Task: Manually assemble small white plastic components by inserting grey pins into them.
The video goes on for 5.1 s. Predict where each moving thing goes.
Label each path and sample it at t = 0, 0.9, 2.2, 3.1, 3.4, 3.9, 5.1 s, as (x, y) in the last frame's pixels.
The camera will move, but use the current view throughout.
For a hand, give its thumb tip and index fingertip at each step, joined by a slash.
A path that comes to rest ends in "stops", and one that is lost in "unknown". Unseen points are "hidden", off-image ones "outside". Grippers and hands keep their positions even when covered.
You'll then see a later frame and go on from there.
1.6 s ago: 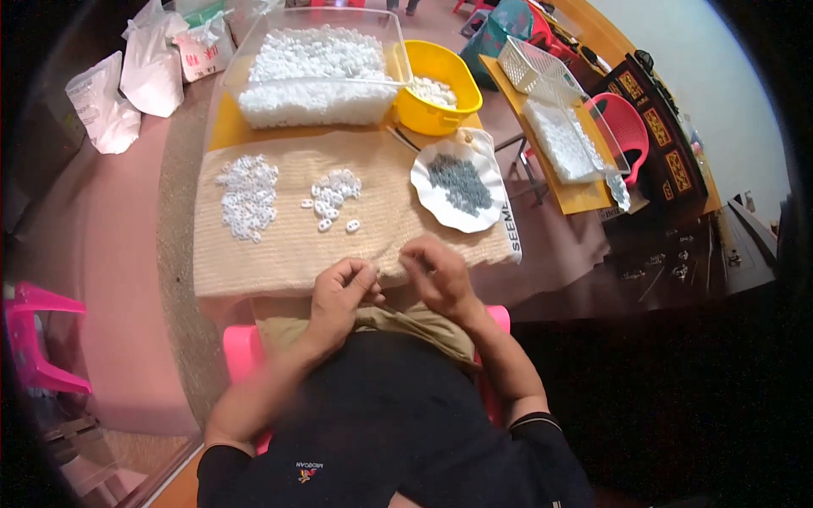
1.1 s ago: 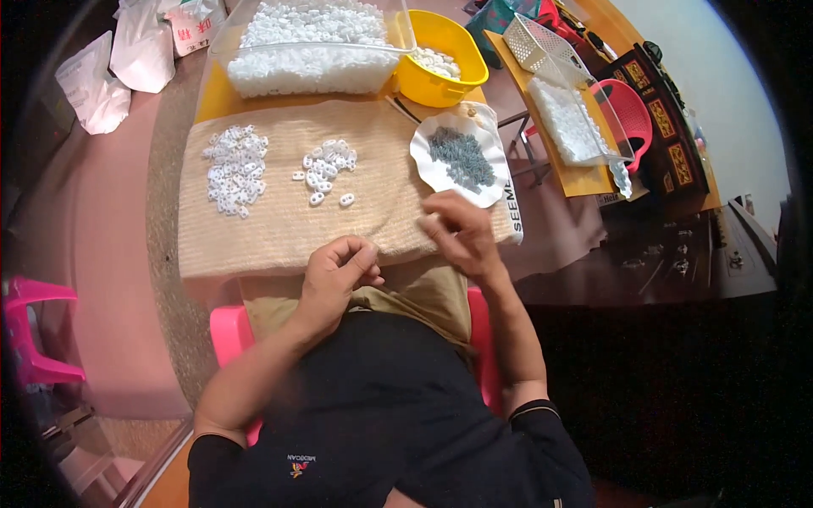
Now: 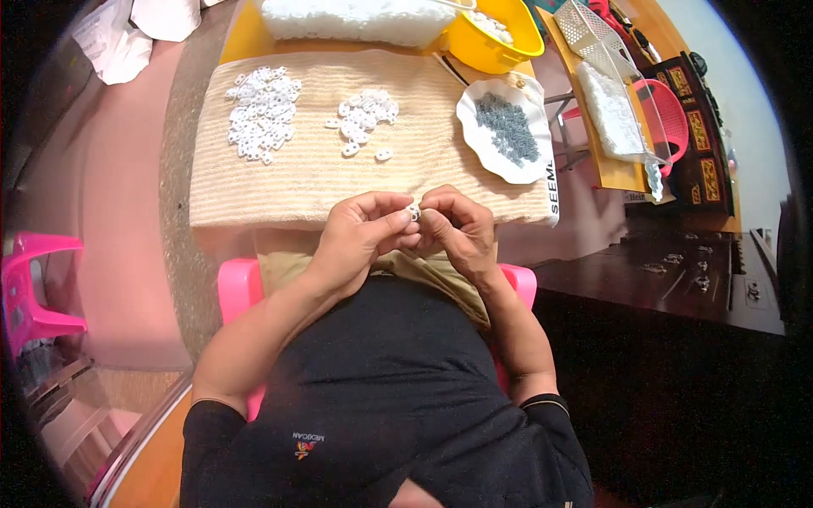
small white plastic insert: (413, 211) (411, 214) (412, 213) (380, 183) (376, 180) (377, 181) (386, 185)
white oval two-hole plastic shell: (382, 154) (382, 154) (382, 154) (382, 154) hidden hidden (400, 178)
small grey pin: hidden (416, 212) hidden (389, 180) (385, 175) hidden hidden
left hand: (406, 212)/(411, 203) (405, 215)/(409, 206) (409, 216)/(413, 208) (374, 188)/(376, 177) (370, 184)/(372, 172) (371, 185)/(373, 175) (380, 188)/(382, 180)
right hand: (427, 213)/(422, 211) (424, 216)/(420, 216) (421, 211)/(416, 221) (398, 163)/(394, 151) (395, 163)/(397, 155) (419, 167)/(411, 159) (404, 190)/(397, 168)

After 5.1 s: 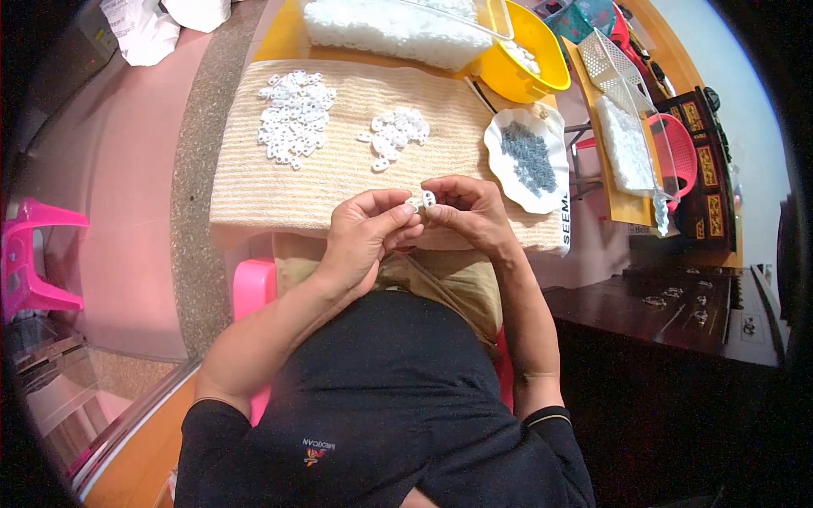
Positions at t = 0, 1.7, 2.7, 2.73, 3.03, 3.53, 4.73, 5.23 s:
small white plastic insert: (413, 203) (417, 209) (420, 212) (420, 212) (421, 216) (424, 215) hidden hidden
white oval two-hole plastic shell: (428, 198) (429, 206) (428, 211) (428, 211) (429, 215) (431, 216) (571, 68) hidden
left hand: (407, 206)/(409, 198) (411, 211)/(415, 205) (414, 215)/(418, 207) (415, 215)/(418, 207) (416, 217)/(418, 210) (420, 218)/(417, 216) (433, 224)/(433, 227) (426, 224)/(427, 223)
right hand: (429, 210)/(423, 187) (433, 216)/(424, 196) (432, 222)/(422, 201) (433, 223)/(423, 201) (433, 227)/(424, 204) (430, 230)/(421, 208) (570, 71)/(573, 66) (429, 146)/(429, 137)

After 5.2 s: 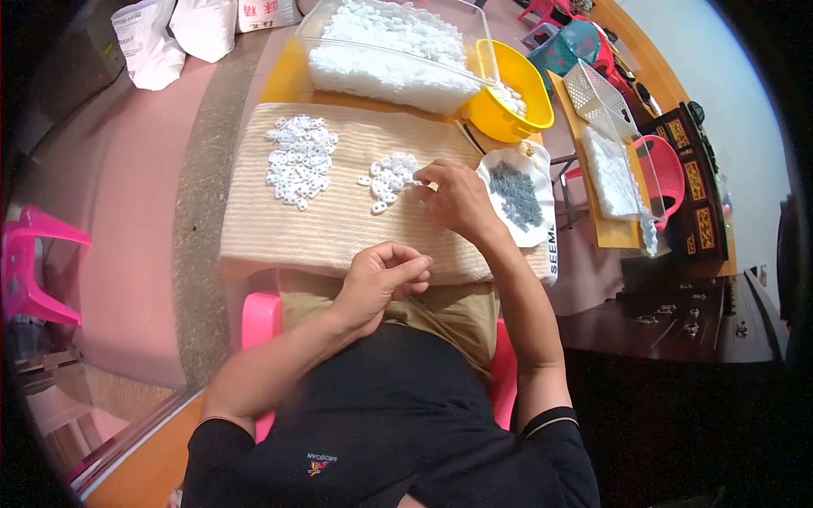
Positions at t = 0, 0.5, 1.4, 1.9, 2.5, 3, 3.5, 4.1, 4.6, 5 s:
small white plastic insert: hidden hidden hidden hidden hidden hidden hidden (400, 224) (410, 234) (415, 243)
left hand: (420, 261)/(421, 260) (419, 261)/(420, 260) (413, 253)/(414, 252) (414, 254)/(414, 254) (415, 254)/(415, 254) (416, 255)/(415, 254) (414, 256)/(414, 255) (397, 235)/(398, 228) (404, 241)/(406, 234) (406, 244)/(414, 239)
right hand: (422, 188)/(422, 179) (423, 188)/(424, 185) (414, 217)/(415, 211) (408, 195)/(406, 182) (406, 198)/(400, 189) (399, 191)/(397, 186) (396, 188)/(400, 184) (411, 233)/(408, 236) (422, 232)/(413, 240) (428, 241)/(420, 242)

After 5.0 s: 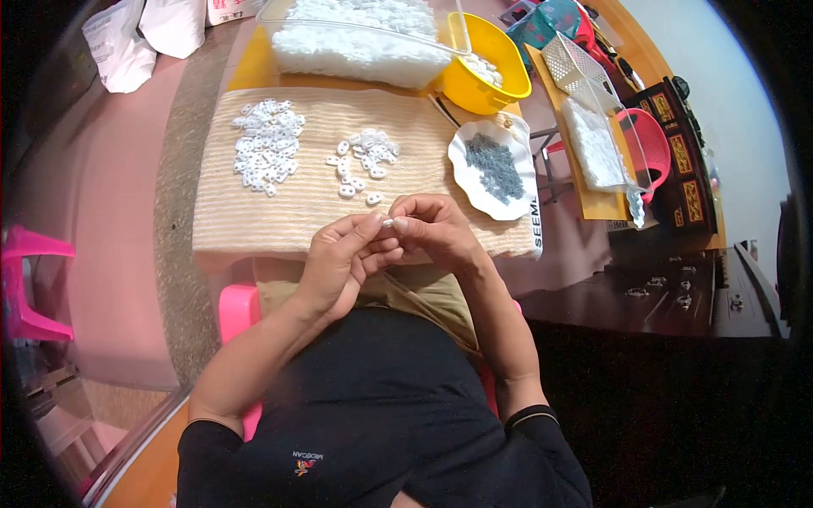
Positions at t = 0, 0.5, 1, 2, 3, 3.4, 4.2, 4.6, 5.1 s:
small white plastic insert: (387, 222) (389, 234) hidden hidden hidden hidden (405, 246) stops
left hand: (378, 223)/(386, 218) (388, 238)/(389, 228) (393, 243)/(396, 235) (396, 249)/(398, 242) stops
right hand: (401, 218)/(393, 220) (439, 219)/(438, 211) (497, 191)/(493, 178) (488, 185)/(489, 182) (498, 181)/(499, 176) (493, 192)/(491, 187) (447, 230)/(444, 225) (418, 247)/(414, 244) (415, 251)/(412, 248)

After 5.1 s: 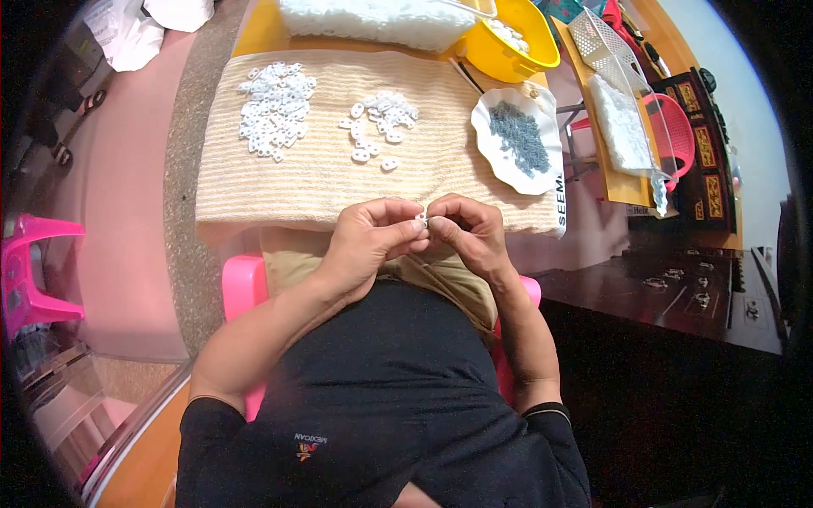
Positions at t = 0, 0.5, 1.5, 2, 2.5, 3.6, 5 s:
white oval two-hole plastic shell: (389, 164) (389, 164) (389, 164) (398, 170) (408, 176) (414, 171) (410, 187)
small white plastic insert: (420, 220) (419, 220) (400, 195) (389, 181) (386, 181) (390, 187) (392, 190)
small grey pin: (427, 220) (424, 219) (409, 195) (398, 178) hidden hidden hidden
left hand: (417, 223)/(420, 214) (415, 224)/(418, 215) (397, 200)/(399, 189) (384, 188)/(386, 177) (381, 187)/(382, 176) (384, 191)/(384, 181) (388, 196)/(390, 184)
right hand: (434, 222)/(430, 218) (429, 222)/(425, 224) (432, 185)/(427, 175) (404, 174)/(400, 164) (409, 186)/(404, 166) (417, 179)/(409, 168) (418, 200)/(407, 177)

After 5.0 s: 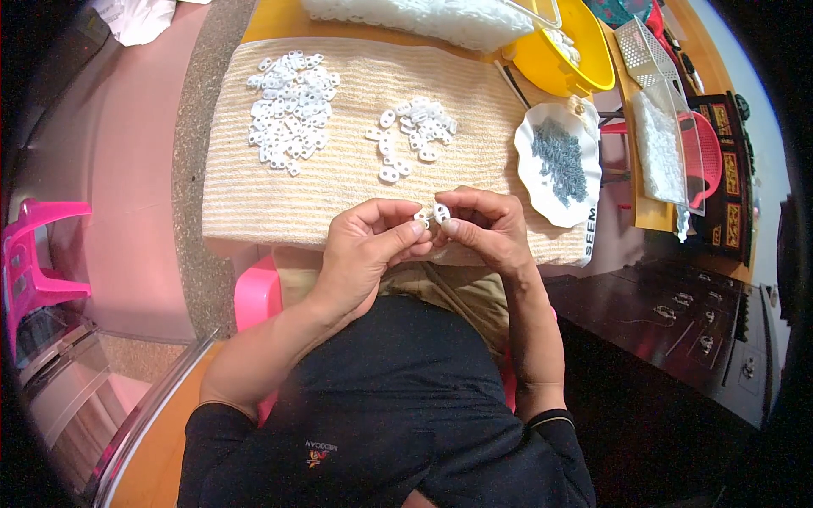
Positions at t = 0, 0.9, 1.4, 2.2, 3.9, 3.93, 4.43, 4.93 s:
white oval two-hole plastic shell: (441, 213) (434, 220) (438, 226) (440, 247) hidden hidden hidden hidden
left hand: (417, 225)/(420, 210) (421, 225)/(427, 215) (423, 228)/(427, 216) (431, 244)/(424, 241) (436, 239)/(441, 233) stops
right hand: (448, 227)/(438, 199) (442, 232)/(431, 208) (446, 234)/(434, 209) (441, 259)/(430, 232) (459, 158)/(458, 143) (451, 162)/(450, 146) (438, 161)/(436, 144) (428, 146)/(424, 135)

